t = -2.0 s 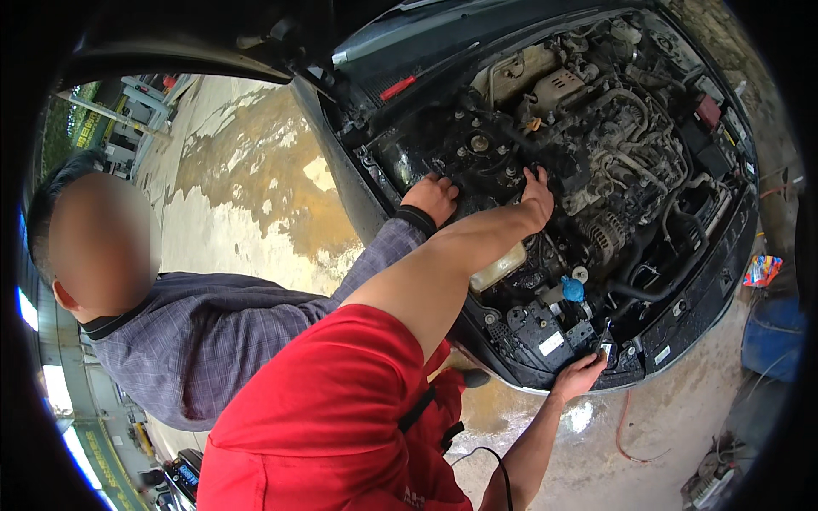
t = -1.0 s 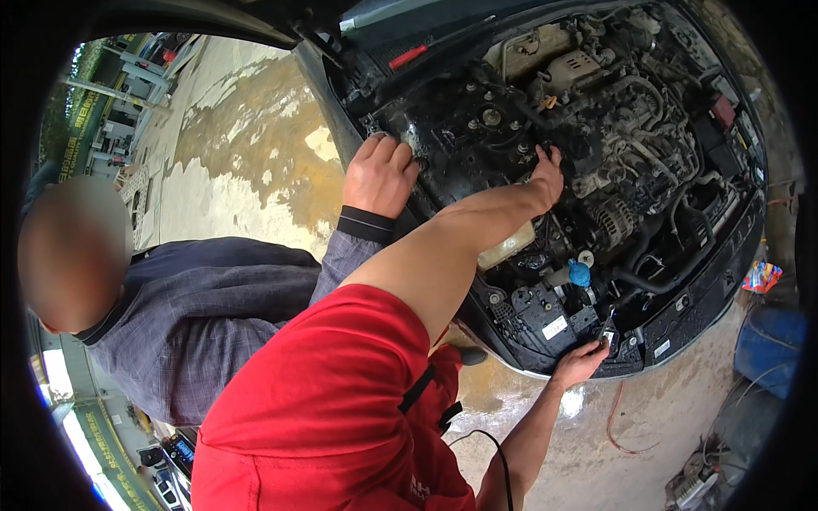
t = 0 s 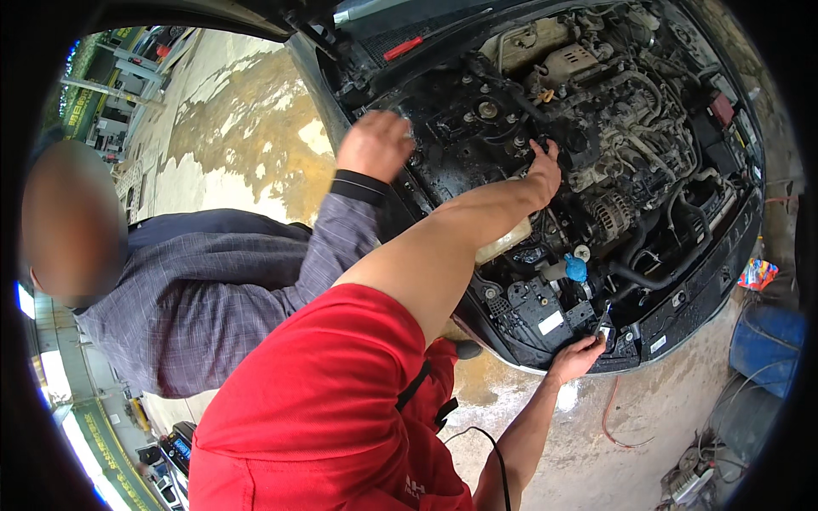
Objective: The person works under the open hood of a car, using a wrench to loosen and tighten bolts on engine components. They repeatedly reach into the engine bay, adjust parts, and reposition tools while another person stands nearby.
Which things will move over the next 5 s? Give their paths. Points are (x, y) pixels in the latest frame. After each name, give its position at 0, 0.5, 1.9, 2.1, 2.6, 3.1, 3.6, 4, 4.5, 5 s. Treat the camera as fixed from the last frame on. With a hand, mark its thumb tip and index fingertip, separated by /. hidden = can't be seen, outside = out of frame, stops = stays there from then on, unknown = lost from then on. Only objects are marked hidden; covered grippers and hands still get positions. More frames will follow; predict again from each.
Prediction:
left hand: (538, 183)/(546, 168) (537, 185)/(548, 169) (533, 181)/(541, 167) (537, 177)/(542, 165) (530, 177)/(540, 165) (535, 176)/(542, 163) (537, 172)/(536, 165) (532, 167)/(533, 161) (531, 162)/(531, 158) (528, 160)/(530, 156)

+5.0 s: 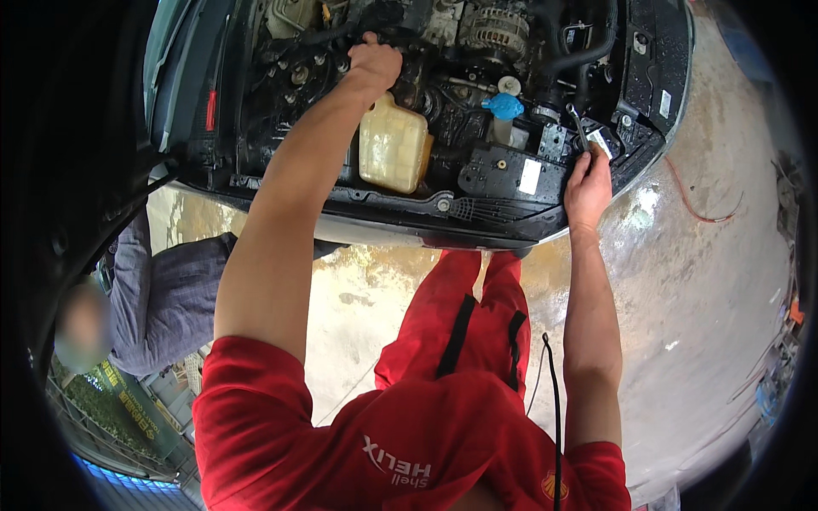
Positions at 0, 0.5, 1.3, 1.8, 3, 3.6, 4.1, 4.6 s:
left hand: (380, 66)/(382, 61) (381, 66)/(381, 62) (393, 73)/(391, 67) (407, 72)/(404, 60) (391, 74)/(389, 64) (392, 72)/(392, 68) (385, 74)/(386, 69) (382, 72)/(382, 70)

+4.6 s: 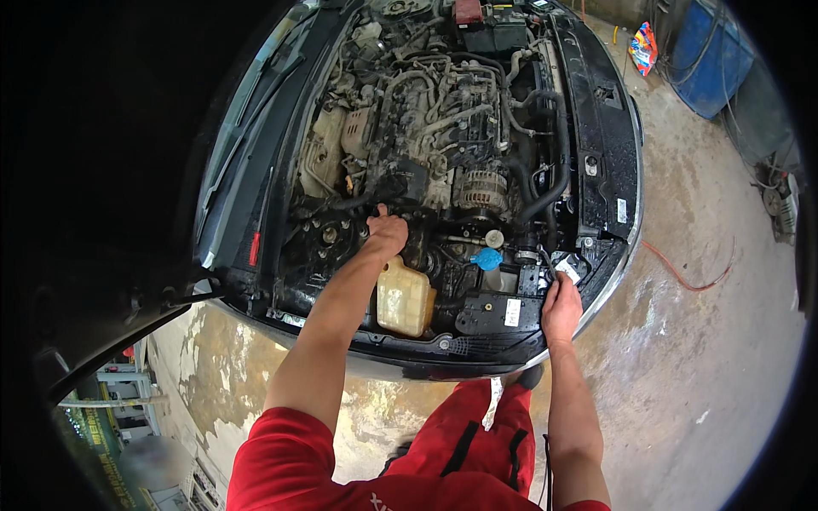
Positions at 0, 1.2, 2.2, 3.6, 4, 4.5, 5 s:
left hand: (393, 234)/(394, 232) (391, 234)/(392, 232) (391, 237)/(414, 218) stops

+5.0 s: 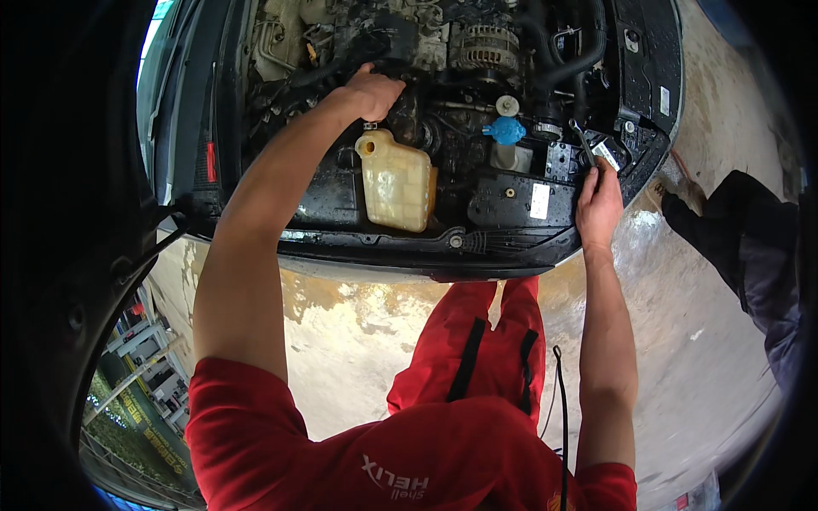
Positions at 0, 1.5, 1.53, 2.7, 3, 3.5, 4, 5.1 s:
left hand: (376, 113)/(400, 82) (372, 118)/(389, 92) (372, 118)/(389, 92) (375, 119)/(387, 92) (375, 108)/(388, 102) (377, 109)/(394, 86) (373, 104)/(388, 95) (373, 113)/(390, 86)

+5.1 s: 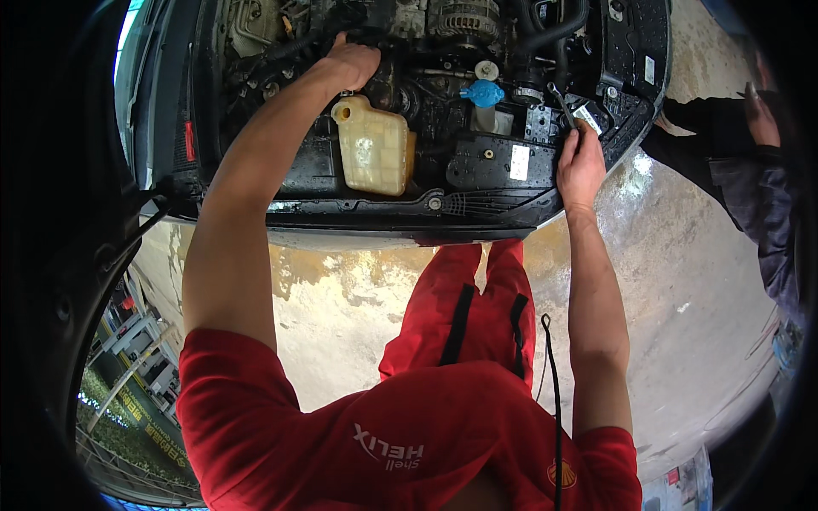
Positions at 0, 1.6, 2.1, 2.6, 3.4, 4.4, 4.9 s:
silver metal wrench: (564, 107) (564, 108) (567, 108) (567, 107) (564, 108) (574, 113) (579, 116)
left hand: (351, 81)/(368, 54) (350, 79)/(368, 54) (359, 79)/(373, 53) (359, 82)/(372, 55) (346, 63)/(370, 49) (182, 113)/(176, 108) (149, 123)/(146, 130)
right hand: (575, 131)/(580, 121) (574, 131)/(579, 121) (577, 132)/(581, 123) (577, 133)/(582, 123) (576, 132)/(581, 120) (583, 135)/(588, 123) (588, 139)/(595, 129)

